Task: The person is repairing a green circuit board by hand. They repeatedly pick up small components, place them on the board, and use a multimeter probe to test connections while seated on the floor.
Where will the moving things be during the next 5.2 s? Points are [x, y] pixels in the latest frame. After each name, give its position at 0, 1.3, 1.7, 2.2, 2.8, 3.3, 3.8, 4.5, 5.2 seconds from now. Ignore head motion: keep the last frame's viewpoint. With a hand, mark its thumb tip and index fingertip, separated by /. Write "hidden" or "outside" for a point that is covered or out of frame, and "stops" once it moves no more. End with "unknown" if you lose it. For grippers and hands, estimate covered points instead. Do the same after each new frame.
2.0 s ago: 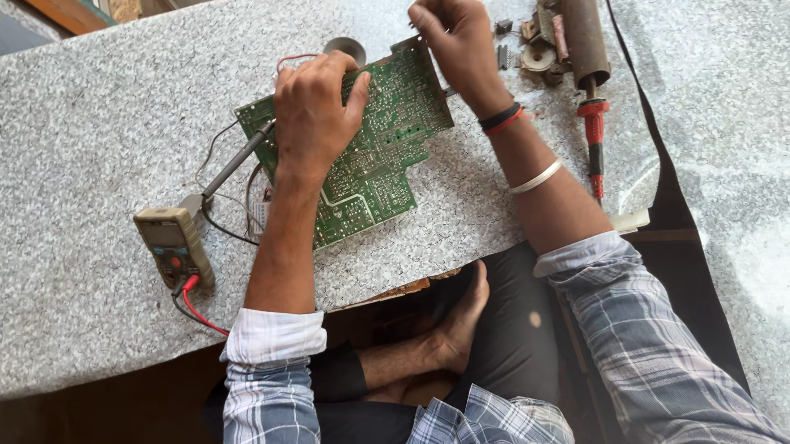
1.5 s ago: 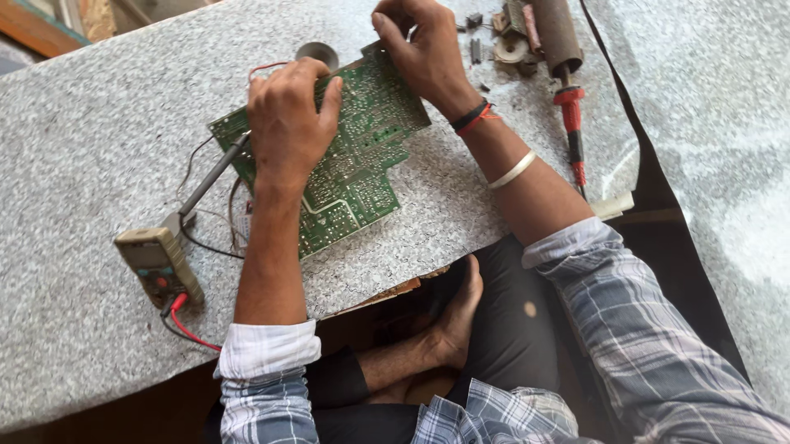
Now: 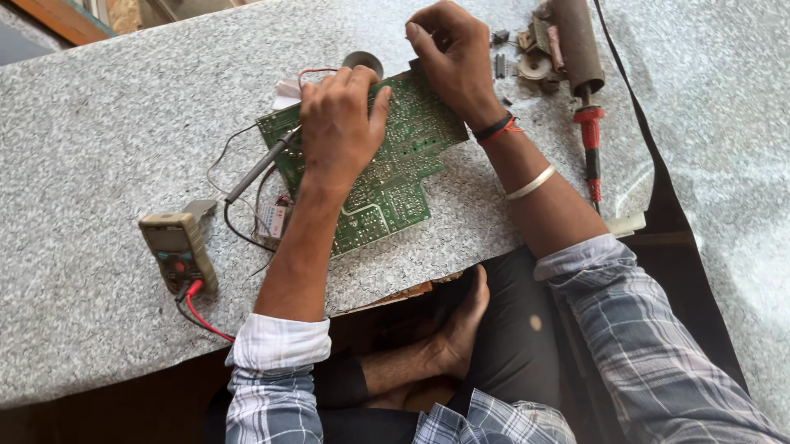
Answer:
right hand: [411, 28]/[414, 29] [407, 40]/[409, 36] [407, 44]/[411, 42] stops

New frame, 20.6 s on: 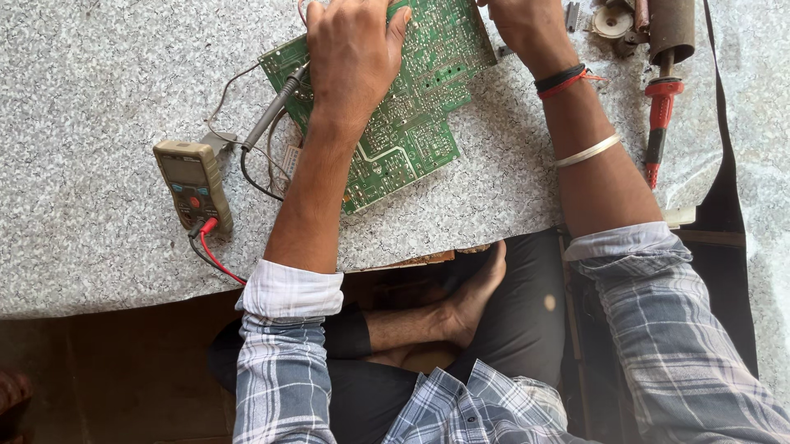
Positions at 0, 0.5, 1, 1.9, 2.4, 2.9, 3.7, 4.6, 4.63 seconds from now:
green circuit board: [385, 101] [384, 98] [382, 98] [402, 108] [403, 113] [407, 110] [414, 113] stops
left hand: [410, 10]/outside [411, 12]/[389, 7] [408, 17]/[386, 7] [436, 40]/[419, 28] [450, 40]/[434, 27] [447, 38]/[429, 24] [454, 39]/[435, 25] stops

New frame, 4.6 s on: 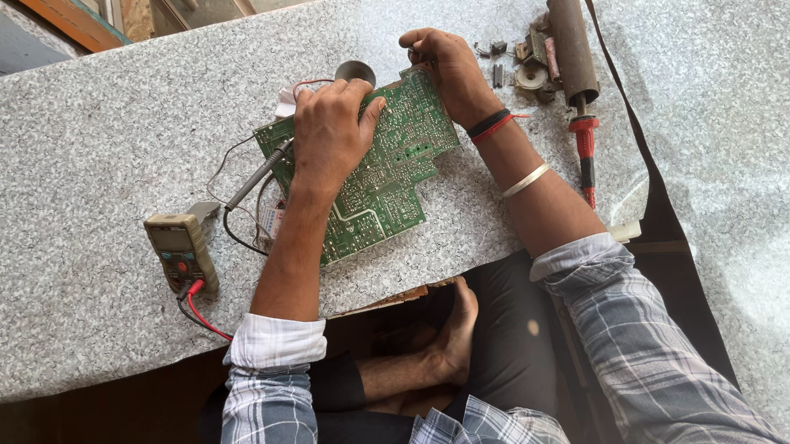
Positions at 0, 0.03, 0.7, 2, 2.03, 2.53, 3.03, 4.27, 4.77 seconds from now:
green circuit board: [363, 164] [362, 163] [364, 161] [361, 161] [361, 160] [363, 163] [363, 162] [431, 110] hidden
right hand: [421, 43]/[403, 44] [420, 43]/[402, 44] [423, 43]/[410, 55] [407, 60]/[398, 66] [408, 59]/[399, 67] [411, 48]/[404, 61] [415, 49]/[406, 60] [427, 7]/[405, 30] unknown

